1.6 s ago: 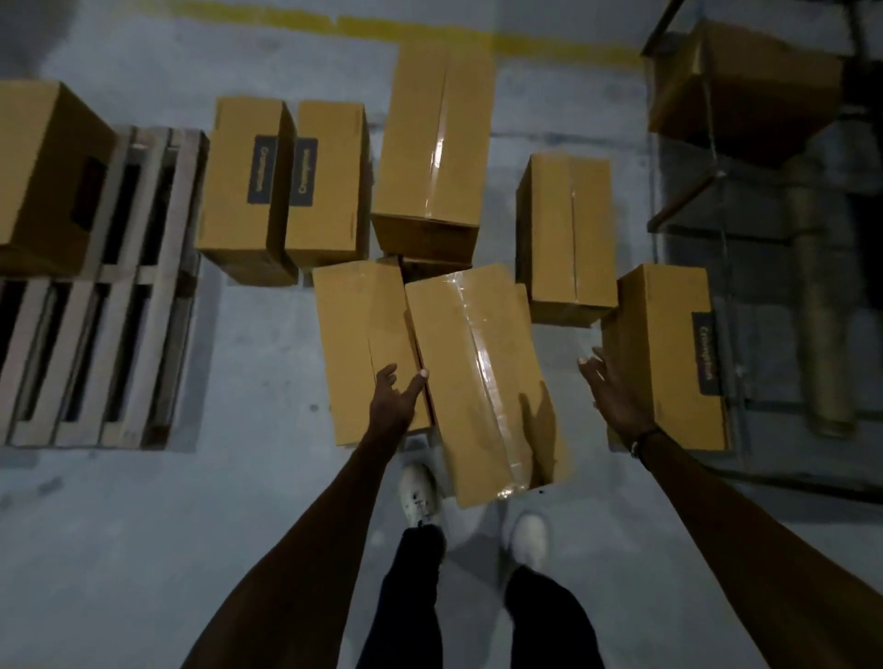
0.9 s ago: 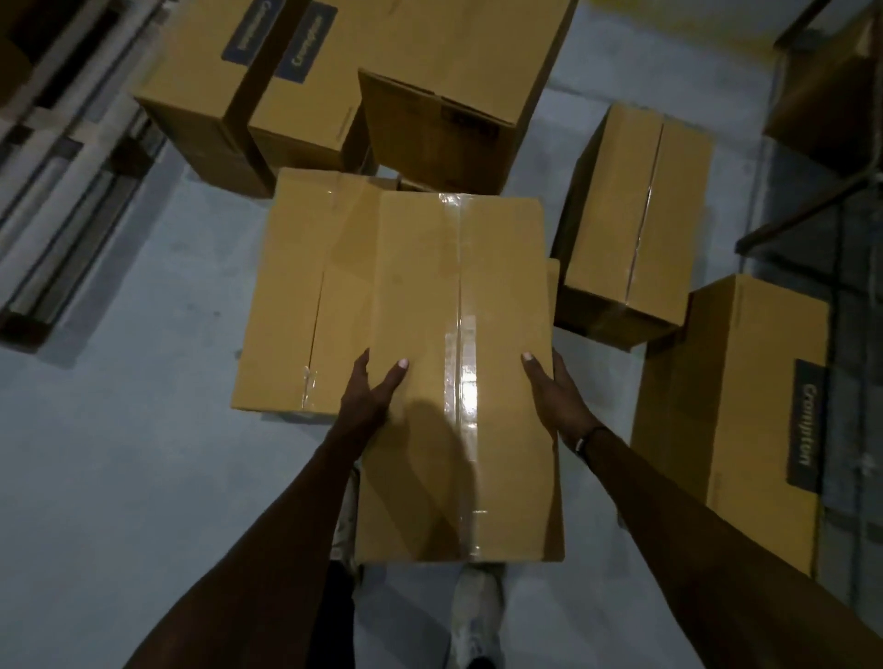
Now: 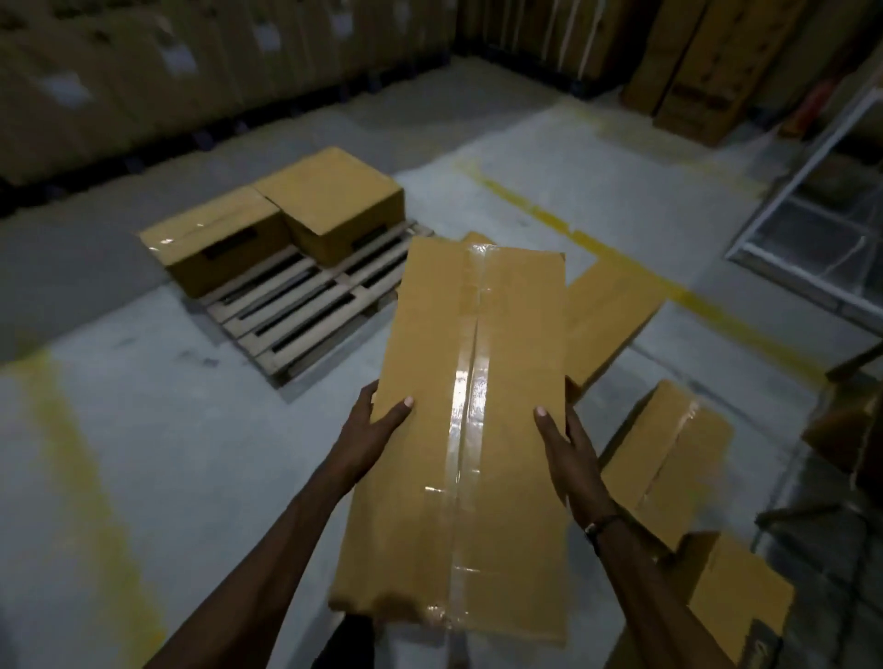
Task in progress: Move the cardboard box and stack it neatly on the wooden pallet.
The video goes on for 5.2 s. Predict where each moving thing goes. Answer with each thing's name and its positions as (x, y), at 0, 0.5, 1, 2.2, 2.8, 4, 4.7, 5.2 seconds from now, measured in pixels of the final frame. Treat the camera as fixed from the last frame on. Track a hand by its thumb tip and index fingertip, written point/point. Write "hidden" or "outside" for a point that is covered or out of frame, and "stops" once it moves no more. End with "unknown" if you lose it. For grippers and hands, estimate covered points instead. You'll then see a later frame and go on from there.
cardboard box with long clear tape strip: (466, 421) (215, 405) outside outside (79, 162) (238, 257) (248, 264) (248, 260)
left hand: (410, 395)/(389, 378) (57, 399)/(56, 383) outside outside (15, 105)/(39, 109) (215, 232)/(225, 233) (219, 240)/(227, 236) (193, 261)/(209, 249)
right hand: (541, 410)/(549, 391) (249, 345)/(292, 316) outside outside (71, 128)/(97, 132) (243, 246)/(259, 257) (257, 260)/(271, 269) (236, 266)/(255, 272)

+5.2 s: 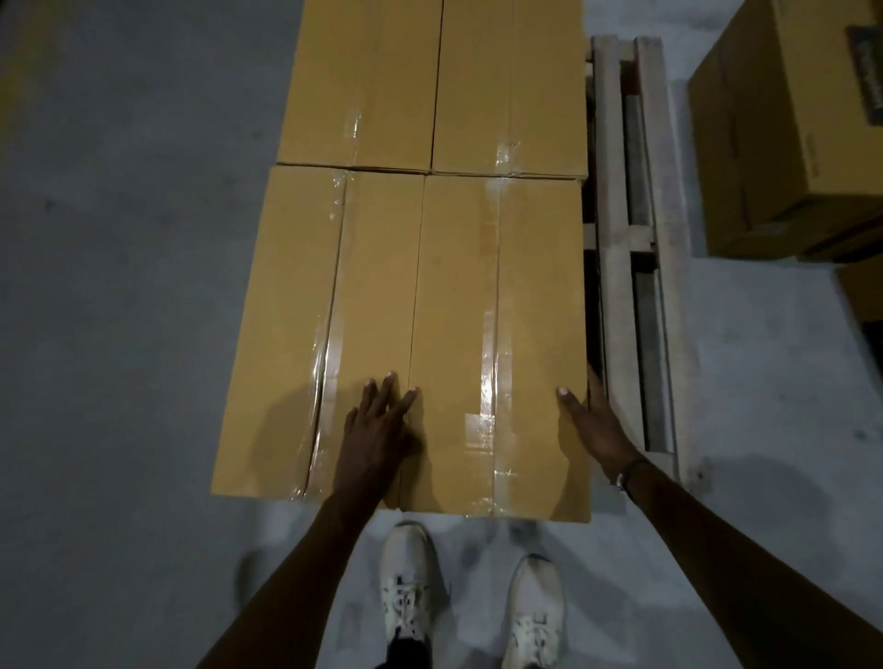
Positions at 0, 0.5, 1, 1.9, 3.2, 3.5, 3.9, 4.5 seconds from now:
cardboard box with long clear tape strip: (497, 342) (498, 344) (500, 342) (472, 343) stops
left hand: (416, 440)/(411, 387) (406, 517)/(408, 436) (405, 508)/(408, 434) outside unknown
right hand: (559, 386)/(579, 359) (560, 450)/(580, 421) (563, 451)/(581, 425) unknown

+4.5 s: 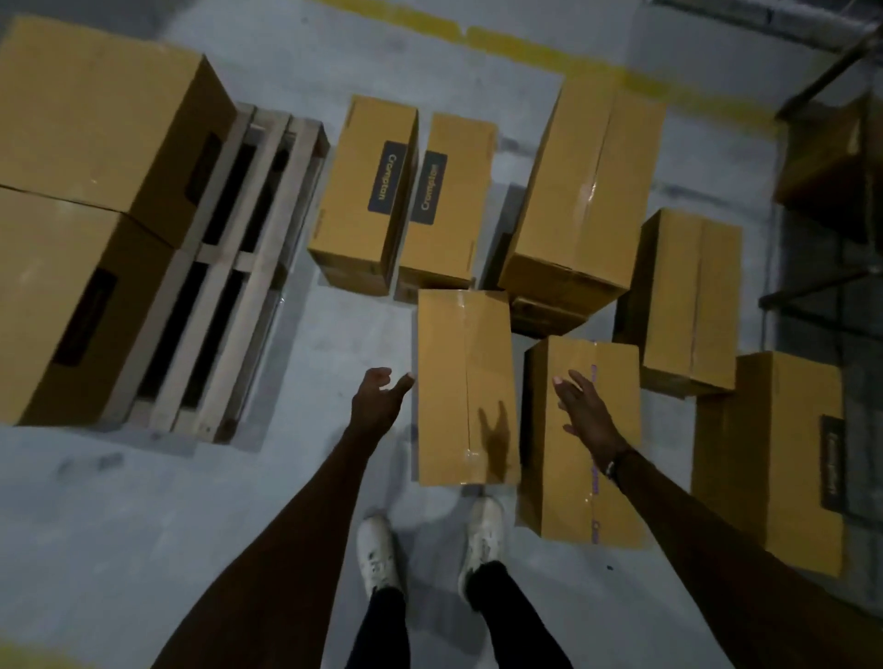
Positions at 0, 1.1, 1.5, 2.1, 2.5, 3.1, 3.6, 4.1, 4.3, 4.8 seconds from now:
cardboard box with taped center seam: (468, 386) (469, 393) (445, 396) (263, 433) (23, 513) outside outside outside outside (72, 9)
left hand: (413, 372)/(392, 373) (433, 386)/(415, 380) (396, 394)/(376, 383) (7, 555)/outside outside outside outside outside outside outside
right hand: (555, 375)/(567, 368) (497, 387)/(506, 379) (481, 385)/(484, 371) (259, 447)/(286, 387) outside outside outside outside outside outside

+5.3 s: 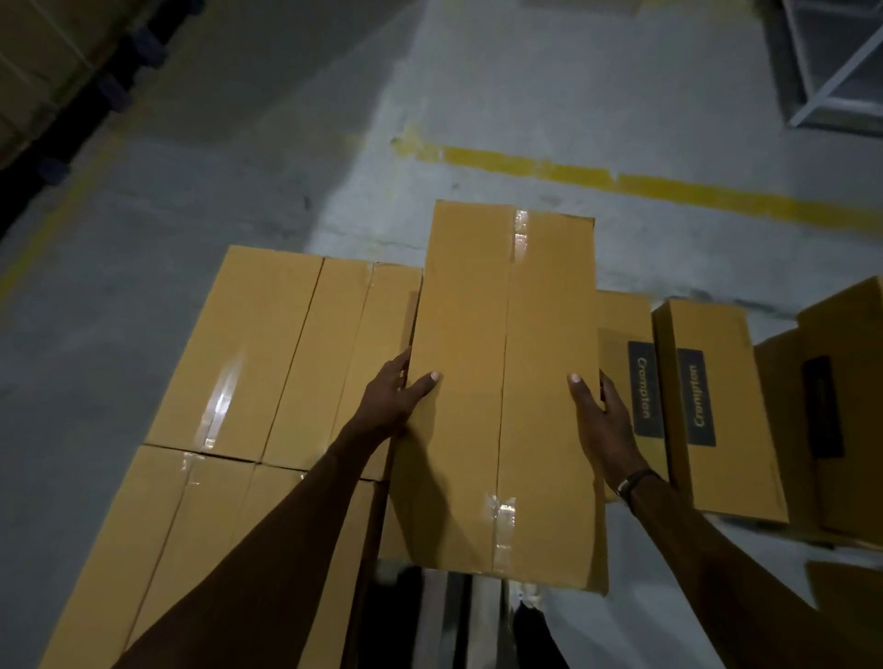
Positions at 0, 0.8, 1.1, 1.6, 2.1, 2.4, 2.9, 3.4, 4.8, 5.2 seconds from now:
cardboard box with taped center seam: (504, 386) (465, 392) (461, 390) (460, 388) (459, 381) (461, 380) (461, 377) (450, 378) stops
left hand: (437, 372)/(414, 345) (424, 386)/(402, 365) (421, 391)/(401, 367) (416, 397)/(405, 371) (399, 472)/(395, 428) (389, 490)/(391, 440) (388, 485)/(390, 439) (390, 485)/(382, 441) outside unknown
right hand: (573, 373)/(583, 367) (502, 381)/(514, 377) (498, 386)/(512, 379) (495, 385)/(509, 377) (489, 437)/(509, 420) (487, 446)/(510, 430) (487, 443)/(511, 427) (500, 425)/(522, 404) unknown

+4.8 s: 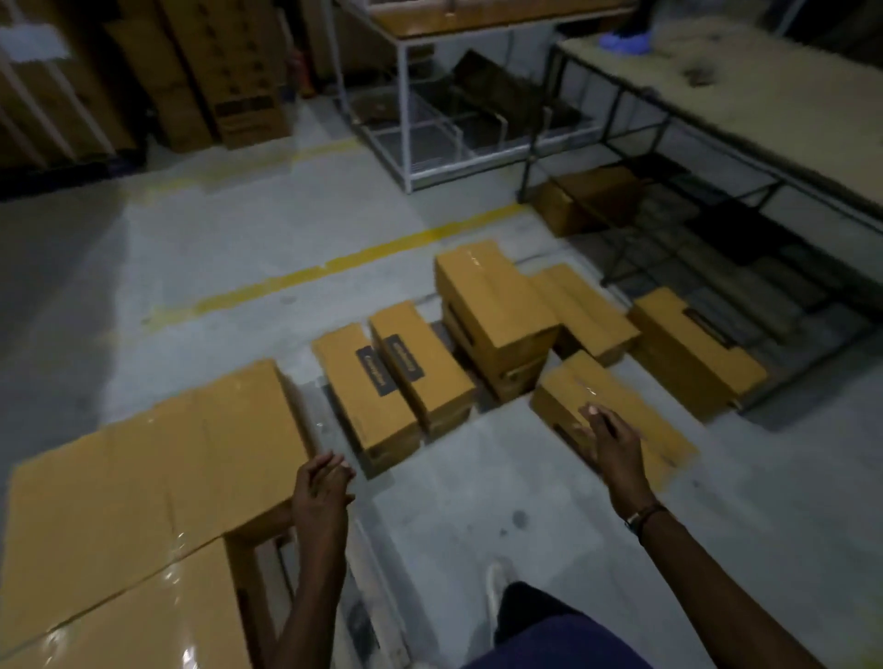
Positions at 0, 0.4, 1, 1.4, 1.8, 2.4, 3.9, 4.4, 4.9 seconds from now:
cardboard box with blue-lettered tape: (607, 418) (607, 418) (607, 418) (607, 418) (607, 418) (607, 418) (639, 420) (698, 392) (860, 554)
left hand: (340, 464)/(334, 455) (542, 416)/(532, 408) (689, 371)/(674, 368) (682, 355)/(666, 359) (707, 359)/(689, 367) (734, 374)/(702, 391) (636, 428)/(618, 426) (719, 410)/(683, 413) outside
right hand: (590, 416)/(583, 410) (815, 439)/(800, 431) outside/(869, 374) (808, 327)/(792, 328) (802, 305)/(783, 304) (772, 309)/(753, 309) (657, 394)/(646, 383) (730, 344)/(707, 325) outside/(833, 439)

